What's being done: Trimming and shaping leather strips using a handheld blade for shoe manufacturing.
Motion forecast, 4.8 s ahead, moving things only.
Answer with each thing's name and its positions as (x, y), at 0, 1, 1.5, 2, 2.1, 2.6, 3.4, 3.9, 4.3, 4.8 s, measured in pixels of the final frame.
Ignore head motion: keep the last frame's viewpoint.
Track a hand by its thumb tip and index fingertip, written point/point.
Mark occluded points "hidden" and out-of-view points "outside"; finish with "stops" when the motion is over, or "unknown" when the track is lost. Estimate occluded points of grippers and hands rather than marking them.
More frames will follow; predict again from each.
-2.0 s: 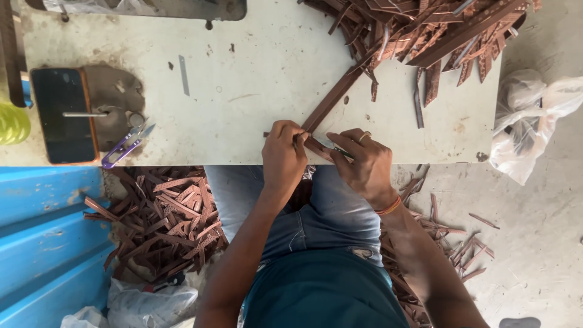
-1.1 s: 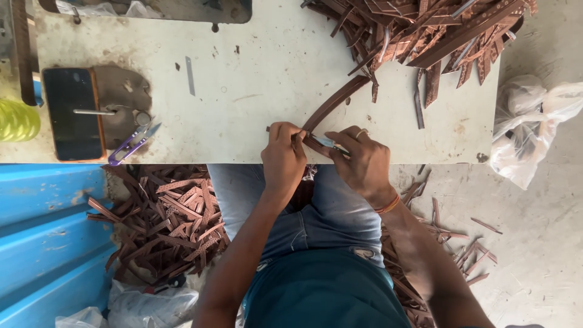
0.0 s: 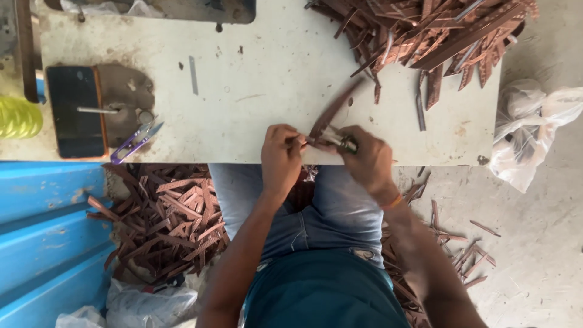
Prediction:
green-handled thread snips: (339, 140) (330, 145) (327, 144) (321, 143) (321, 144) (325, 146) (328, 152) (313, 189) (415, 124) (519, 36)
brown V-shaped leather strap: (326, 118) (325, 112) (324, 116) (324, 116) (323, 115) (323, 116) (327, 116) (301, 157) hidden hidden
brown V-shaped leather strap: (470, 36) (470, 36) (470, 36) (470, 36) (470, 36) (470, 36) (470, 36) (470, 36) (470, 36) (444, 50)
left hand: (302, 136)/(299, 137) (309, 138)/(304, 141) (305, 139)/(302, 142) (305, 140)/(300, 143) (305, 140)/(300, 143) (297, 137)/(294, 139) (292, 136)/(294, 136) (286, 199)/(289, 195) (300, 168)/(296, 163) (305, 172)/(301, 165)
right hand: (332, 144)/(339, 133) (329, 152)/(331, 137) (332, 147)/(330, 140) (325, 145)/(325, 141) (324, 145)/(324, 140) (326, 151)/(327, 137) (321, 151)/(332, 138) (303, 199)/(302, 180) (404, 129)/(406, 113) (497, 45)/(512, 33)

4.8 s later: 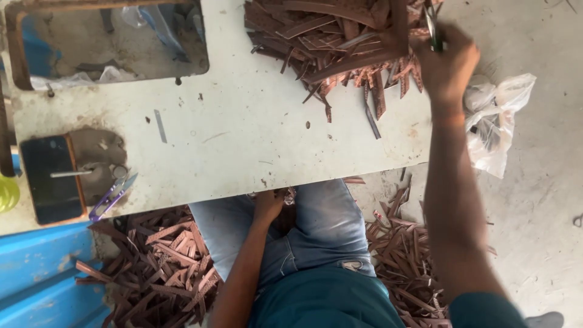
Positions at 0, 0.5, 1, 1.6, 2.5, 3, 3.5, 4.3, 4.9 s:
green-handled thread snips: (434, 32) (395, 69) (320, 150) (309, 172) (292, 147) (299, 162) (285, 161) (287, 159) (279, 158)
brown V-shaped leather strap: (378, 55) (364, 90) (292, 157) (266, 153) (266, 146) (272, 139) (275, 138) (281, 134) (274, 136)
left hand: (286, 188)/(281, 182) (291, 190)/(288, 184) (296, 202)/(297, 197) (256, 161)/(252, 164) (280, 167)/(266, 160) (263, 162)/(264, 156) (267, 158)/(268, 156) stops
right hand: (418, 42)/(428, 30) (377, 72)/(387, 71) (309, 155)/(310, 159) (296, 173)/(293, 171) (279, 150)/(284, 150) (285, 165)/(289, 145) (290, 162)/(289, 153) (290, 160)/(289, 158) (283, 159)/(283, 155)

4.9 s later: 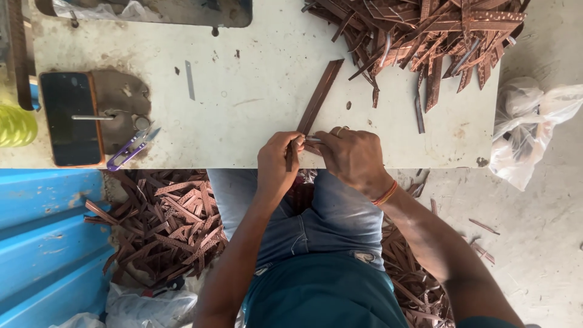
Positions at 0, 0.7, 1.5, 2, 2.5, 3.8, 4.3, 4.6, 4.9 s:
green-handled thread snips: (314, 140) (317, 141) (326, 149) (306, 141) (302, 140) (328, 143) (334, 146) (322, 152) (318, 146)
brown V-shaped leather strap: (310, 115) (310, 114) (311, 114) (307, 115) (300, 114) (321, 117) (318, 117) (320, 116) (323, 115)
left hand: (300, 139)/(301, 134) (296, 135)/(298, 135) (282, 136)/(285, 134) (282, 137)/(285, 134) (280, 135)/(284, 135) (292, 138)/(296, 138) (301, 138)/(300, 136) stops
right hand: (318, 143)/(319, 138) (321, 145)/(322, 139) (321, 155)/(329, 139) (304, 148)/(309, 135) (305, 142)/(306, 136) (320, 148)/(328, 140) (327, 149)/(329, 138) (327, 150)/(327, 137) (324, 147)/(319, 139)

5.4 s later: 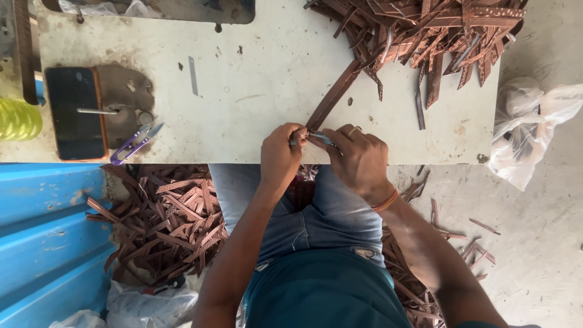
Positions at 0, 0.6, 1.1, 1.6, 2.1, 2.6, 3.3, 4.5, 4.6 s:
green-handled thread snips: (321, 138) (320, 138) (320, 137) (316, 139) (320, 137) (320, 138) (323, 153) (416, 101) (373, 135)
brown V-shaped leather strap: (322, 109) (323, 110) (318, 109) (321, 113) (323, 112) (322, 113) (310, 131) hidden hidden
brown V-shaped leather strap: hidden hidden hidden hidden hidden hidden hidden (394, 76) (354, 118)
left hand: (301, 132)/(303, 131) (303, 133)/(305, 132) (296, 131)/(299, 132) (296, 130)/(301, 134) (296, 131)/(300, 133) (296, 130)/(300, 133) (252, 145)/(261, 143) (311, 184)/(310, 183) (310, 185)/(312, 185)
right hand: (328, 144)/(326, 134) (325, 140)/(322, 132) (320, 140)/(319, 133) (323, 142)/(321, 135) (321, 140)/(324, 131) (317, 140)/(326, 138) (316, 160)/(326, 142) (397, 96)/(403, 87) (356, 134)/(361, 126)

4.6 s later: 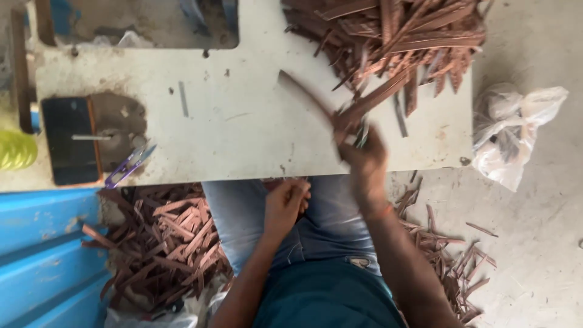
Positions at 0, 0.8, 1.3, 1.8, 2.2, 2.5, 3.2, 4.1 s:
green-handled thread snips: (361, 135) (330, 154) (325, 156) (328, 155) (314, 150) (312, 151) (329, 153) (331, 150)
brown V-shaped leather strap: (342, 120) (298, 133) (293, 128) (295, 127) (295, 127) (298, 125) (301, 122) (306, 119)
left hand: (307, 189)/(309, 190) (306, 156)/(296, 146) (297, 151)/(298, 143) (298, 152)/(297, 148) (296, 154)/(297, 148) (297, 156)/(299, 148) (293, 149)/(297, 143) (306, 144)/(301, 139)
right hand: (345, 135)/(349, 128) (315, 151)/(317, 150) (321, 154)/(321, 144) (320, 157)/(327, 137) (320, 152)/(323, 145) (322, 155)/(318, 147) (320, 158)/(326, 145) (338, 155)/(336, 144)

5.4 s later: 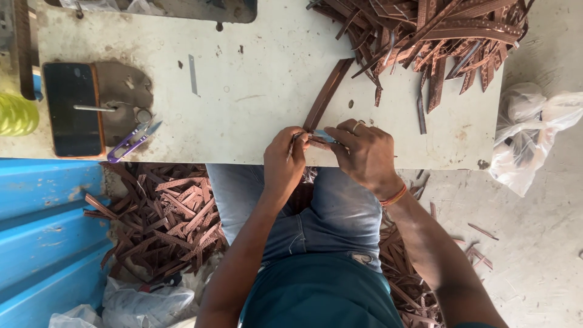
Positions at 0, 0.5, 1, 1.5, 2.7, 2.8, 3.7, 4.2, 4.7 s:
green-handled thread snips: (325, 138) (327, 138) (319, 139) (319, 140) (318, 136) (340, 133) (308, 142) (314, 142) (321, 152)
left hand: (303, 135)/(304, 134) (303, 137)/(305, 135) (299, 132)/(302, 134) (295, 132)/(299, 134) (298, 134)/(301, 136) (296, 133)/(300, 135) (283, 135)/(287, 137) (283, 137)/(287, 139) (278, 139)/(284, 140)
right hand: (329, 140)/(329, 133) (331, 139)/(328, 136) (324, 141)/(324, 135) (321, 145)/(323, 136) (318, 136)/(320, 134) (323, 137)/(328, 130) (313, 149)/(313, 135) (311, 147)/(315, 136) (315, 152)/(324, 134)

